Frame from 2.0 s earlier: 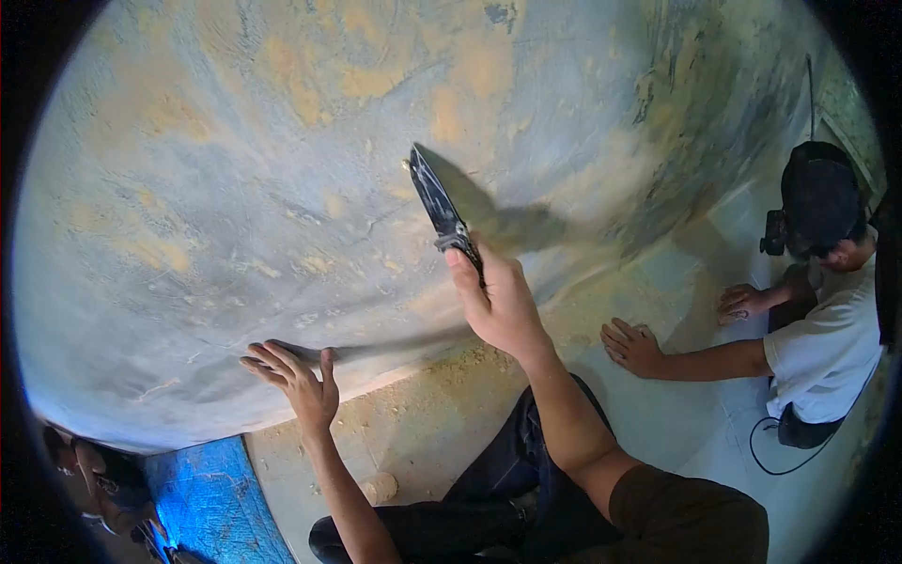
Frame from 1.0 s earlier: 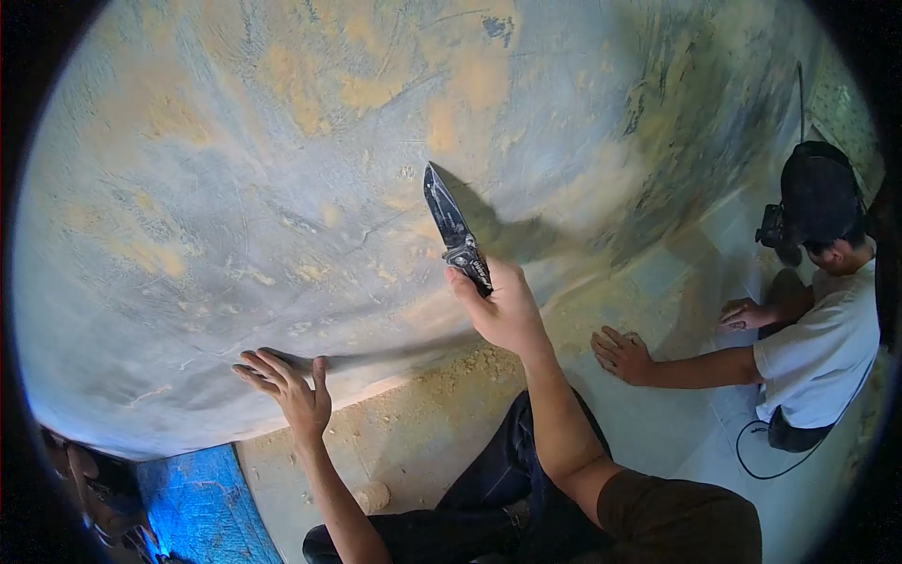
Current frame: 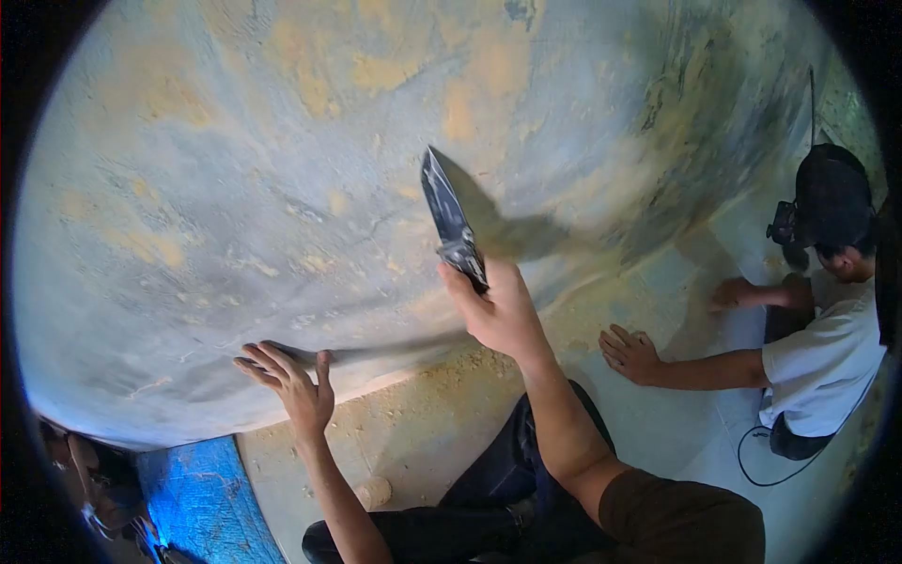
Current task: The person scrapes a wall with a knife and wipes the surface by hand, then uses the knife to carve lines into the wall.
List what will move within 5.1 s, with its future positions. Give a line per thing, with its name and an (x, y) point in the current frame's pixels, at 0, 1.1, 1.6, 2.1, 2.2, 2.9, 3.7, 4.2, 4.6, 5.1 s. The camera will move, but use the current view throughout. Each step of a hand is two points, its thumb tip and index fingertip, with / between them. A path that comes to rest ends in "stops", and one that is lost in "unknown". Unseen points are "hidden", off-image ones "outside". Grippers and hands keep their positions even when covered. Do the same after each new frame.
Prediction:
black folding knife: (455, 233) (440, 224) (444, 232) (506, 214) (490, 217) (490, 208) (485, 214) stops
right hand: (444, 271)/(444, 273) (425, 270)/(429, 280) (427, 270)/(435, 283) (482, 252)/(489, 273) (493, 252)/(486, 274) (493, 251)/(506, 232) (482, 253)/(494, 241) (483, 250)/(488, 245) (482, 241)/(489, 237) (478, 251)/(489, 236)

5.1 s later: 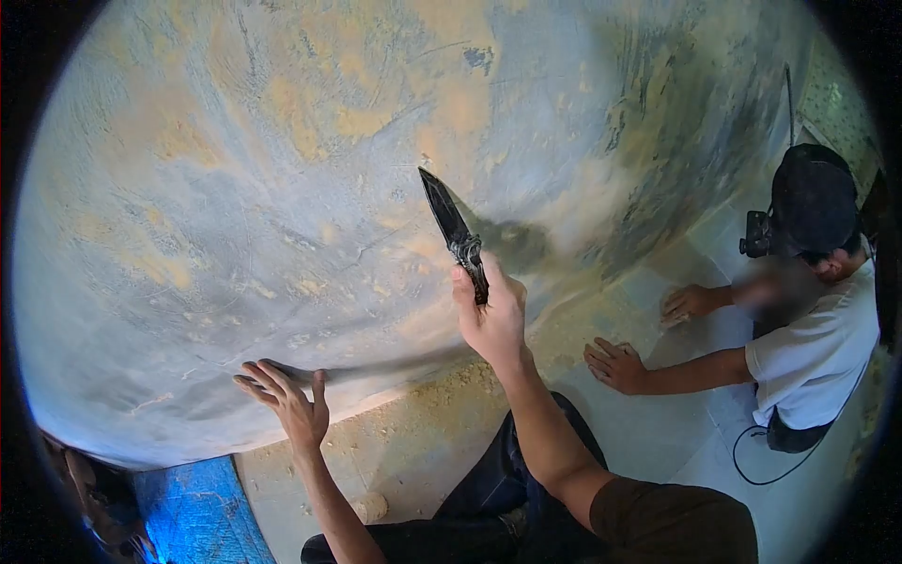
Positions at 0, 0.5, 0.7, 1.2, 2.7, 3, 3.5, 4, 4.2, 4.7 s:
black folding knife: (458, 237) (464, 218) (466, 239) (474, 237) (482, 186) (477, 218) (481, 210) (483, 209) (483, 183) (483, 176)
right hand: (455, 272)/(465, 259) (460, 259)/(471, 248) (464, 273)/(476, 260) (473, 274)/(487, 261) (474, 236)/(501, 216) (473, 259)/(498, 241) (481, 254)/(505, 239) (487, 253)/(509, 236) (481, 236)/(505, 220) (477, 228)/(500, 212)

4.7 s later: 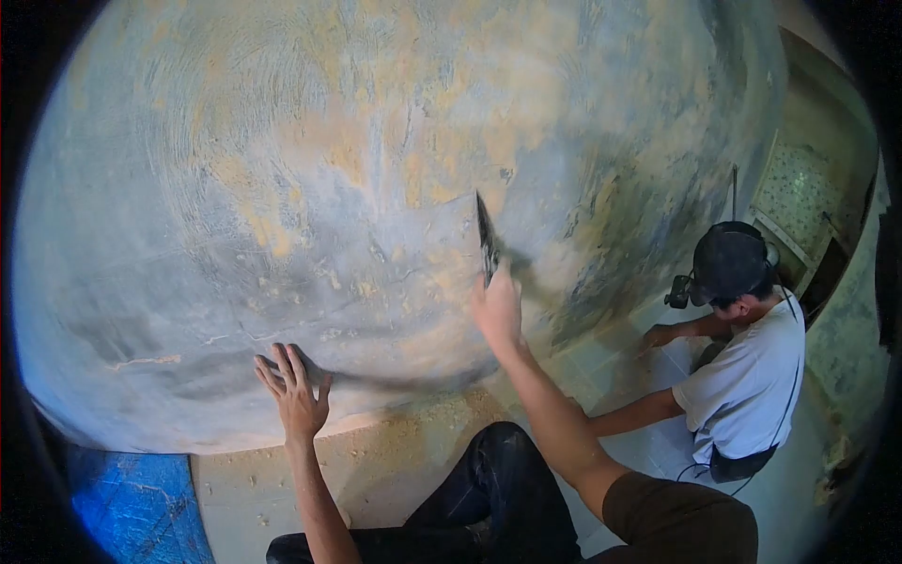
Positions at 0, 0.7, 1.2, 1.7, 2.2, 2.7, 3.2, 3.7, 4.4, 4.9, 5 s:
black folding knife: (488, 243) (420, 392) (400, 408) (403, 405) (398, 404) (401, 408) (399, 405) (438, 327) (418, 221) (410, 204) (410, 208)
right hand: (479, 274)/(494, 268) (410, 412)/(425, 416) (400, 428)/(417, 430) (400, 427)/(416, 423) (402, 423)/(411, 417) (405, 425)/(419, 423) (403, 424)/(415, 424) (445, 350)/(461, 352) (432, 251)/(456, 246) (428, 235)/(456, 226) (425, 240)/(451, 231)

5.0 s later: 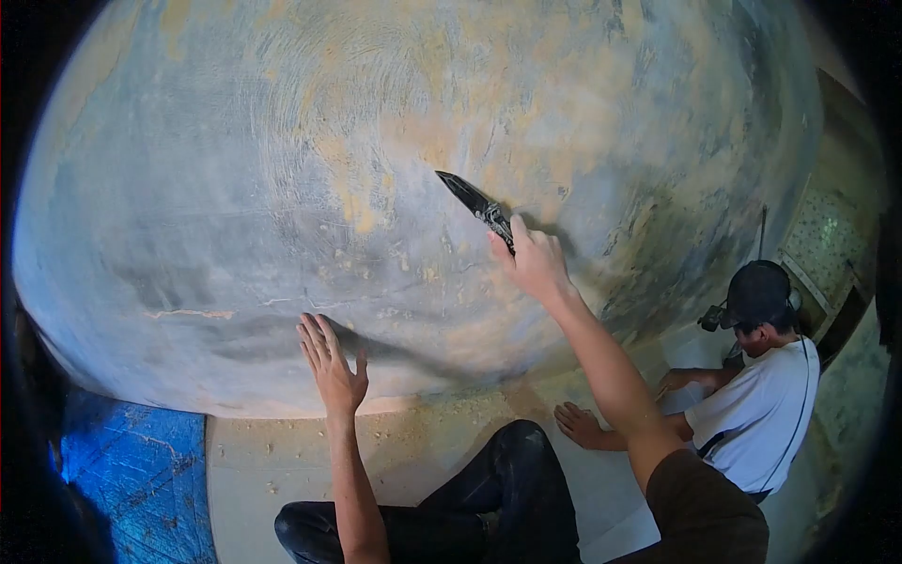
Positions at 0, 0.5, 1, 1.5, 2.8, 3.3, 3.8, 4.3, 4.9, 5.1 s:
black folding knife: (481, 209) (477, 186) (470, 197) (469, 193) (467, 213) (471, 199) (468, 185) (466, 195) (451, 215) (454, 201)
right hand: (492, 237)/(513, 233) (491, 217)/(513, 214) (483, 229)/(507, 230) (480, 228)/(505, 230) (473, 242)/(499, 250) (475, 230)/(499, 237) (472, 223)/(496, 234) (464, 229)/(487, 241) (456, 247)/(481, 259) (459, 232)/(485, 244)

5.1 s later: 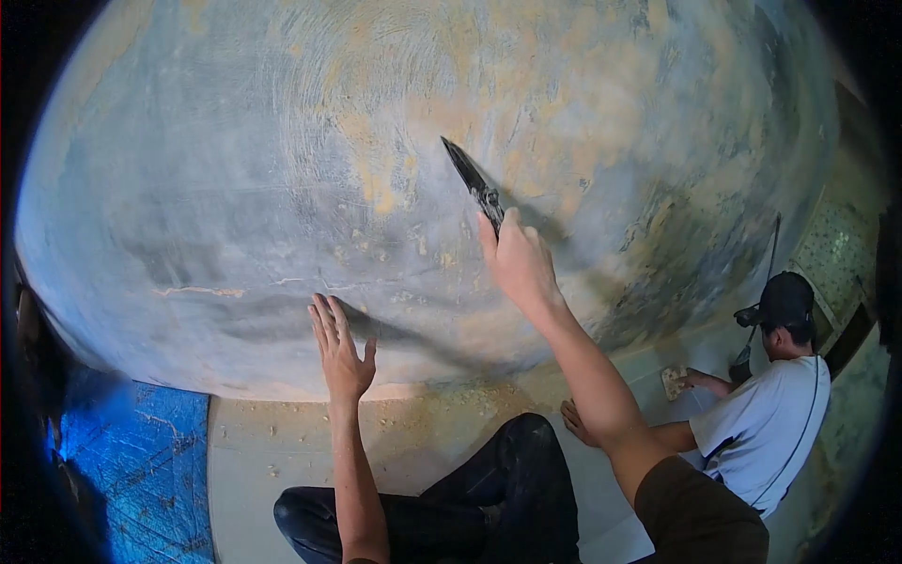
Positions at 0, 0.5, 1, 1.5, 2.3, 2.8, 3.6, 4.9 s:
black folding knife: (476, 186) (479, 190) (478, 177) (521, 228) (523, 213) (528, 200) (522, 227) (526, 205)
right hand: (480, 217)/(506, 231) (482, 221)/(505, 235) (483, 212)/(504, 228) (523, 257)/(535, 270) (525, 239)/(538, 250) (527, 226)/(540, 241) (523, 253)/(536, 265) (524, 235)/(539, 251)

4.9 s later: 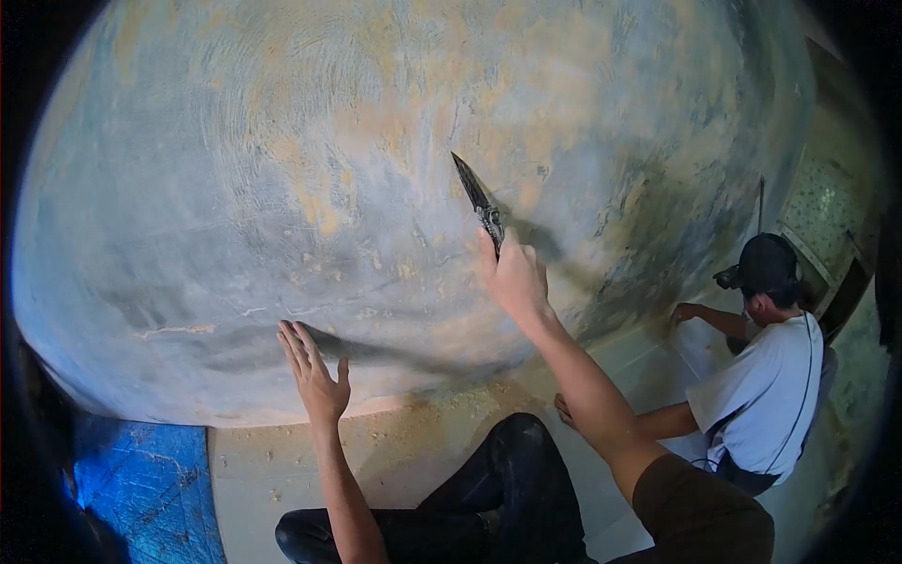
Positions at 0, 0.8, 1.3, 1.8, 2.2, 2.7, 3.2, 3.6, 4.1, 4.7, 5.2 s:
black folding knife: (481, 203) (446, 323) (393, 391) (404, 378) (410, 372) (411, 373) (412, 372) (412, 372) (413, 374) (412, 373) (411, 382)
right hand: (481, 236)/(502, 250) (449, 344)/(467, 343) (406, 404)/(420, 398) (413, 392)/(426, 386) (416, 388)/(428, 382) (417, 386)/(429, 384) (416, 387)/(430, 385) (417, 387)/(430, 385) (416, 387)/(430, 387) (417, 386)/(429, 386) (428, 404)/(417, 398)

